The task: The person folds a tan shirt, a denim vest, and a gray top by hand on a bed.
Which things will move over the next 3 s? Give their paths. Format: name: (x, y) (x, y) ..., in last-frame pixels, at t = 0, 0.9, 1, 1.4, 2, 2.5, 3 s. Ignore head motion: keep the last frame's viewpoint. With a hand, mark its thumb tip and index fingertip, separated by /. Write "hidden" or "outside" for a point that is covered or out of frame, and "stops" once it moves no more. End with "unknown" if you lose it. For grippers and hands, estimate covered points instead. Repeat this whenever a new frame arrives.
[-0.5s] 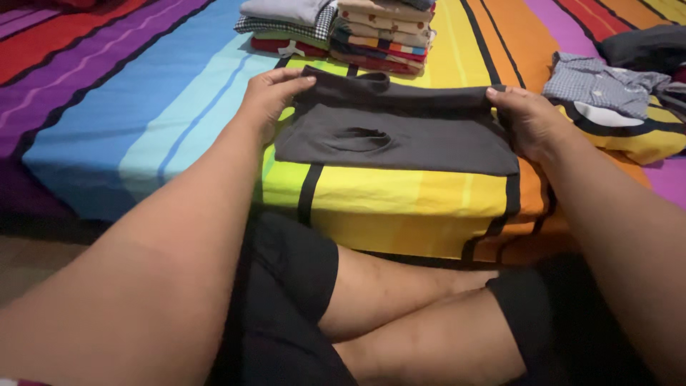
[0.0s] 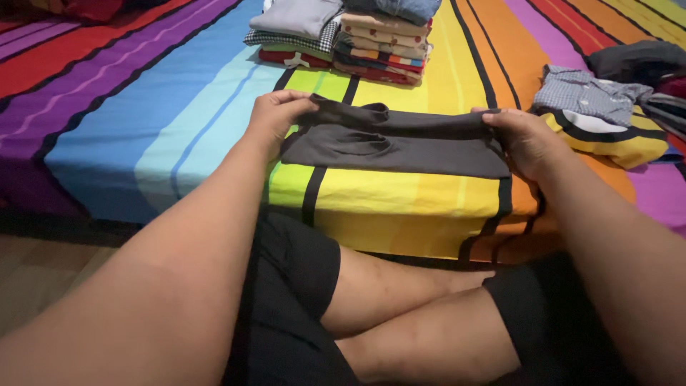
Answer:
left hand: (313, 107)/(314, 101) (316, 114)/(303, 118) (315, 114)/(302, 118) (308, 109)/(303, 115) (312, 112)/(303, 105) (312, 114)/(314, 105) (312, 105)/(310, 95)
right hand: (488, 117)/(472, 114) (480, 132)/(493, 139) (478, 134)/(491, 139) (491, 120)/(482, 118) (503, 118)/(504, 106) (491, 126)/(486, 124) (502, 107)/(500, 87)

